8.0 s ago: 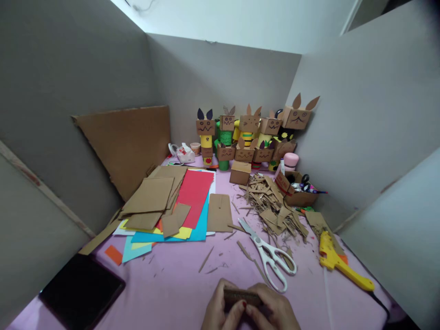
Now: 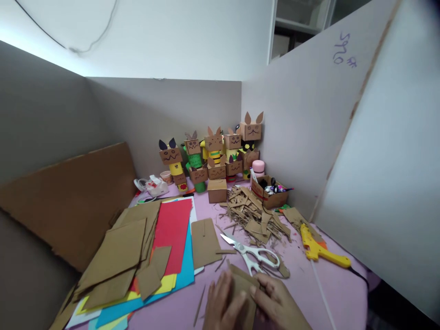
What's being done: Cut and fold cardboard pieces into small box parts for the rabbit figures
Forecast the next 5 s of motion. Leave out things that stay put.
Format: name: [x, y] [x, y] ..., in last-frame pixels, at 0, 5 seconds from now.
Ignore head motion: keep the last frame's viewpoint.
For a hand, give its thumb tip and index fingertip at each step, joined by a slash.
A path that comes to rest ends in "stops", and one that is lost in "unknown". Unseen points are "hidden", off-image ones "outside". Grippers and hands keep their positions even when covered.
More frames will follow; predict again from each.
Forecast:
square cardboard piece: [242, 293] [220, 276]
left hand: [231, 318]/[234, 291] [218, 274]/[219, 257]
right hand: [245, 288]/[253, 300] [240, 271]/[235, 272]

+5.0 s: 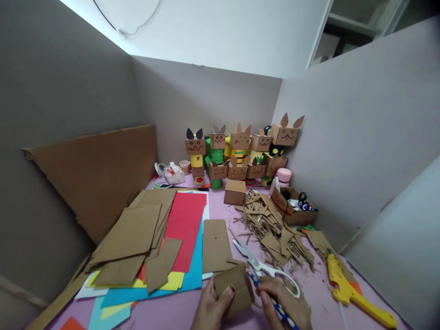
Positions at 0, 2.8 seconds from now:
right hand: [263, 295]/[256, 294] [249, 270]/[242, 275]

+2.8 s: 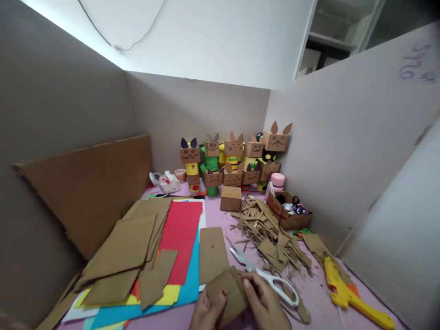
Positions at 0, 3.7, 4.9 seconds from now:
square cardboard piece: [228, 295] [240, 285] [227, 296]
square cardboard piece: hidden [175, 274] [213, 280]
left hand: [225, 290]/[225, 273] [187, 268]/[157, 257] [223, 290]/[218, 274]
right hand: [246, 278]/[239, 284] [257, 279]/[251, 289] [244, 290]/[242, 306]

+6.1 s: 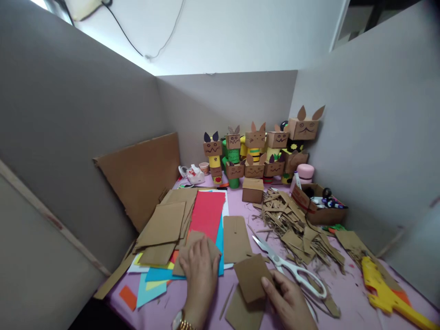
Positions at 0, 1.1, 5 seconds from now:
square cardboard piece: [253, 277] outside hidden
square cardboard piece: [209, 248] outside hidden
left hand: [214, 252]/[208, 238] outside unknown
right hand: [263, 278]/[259, 287] outside [335, 198]/[337, 195]

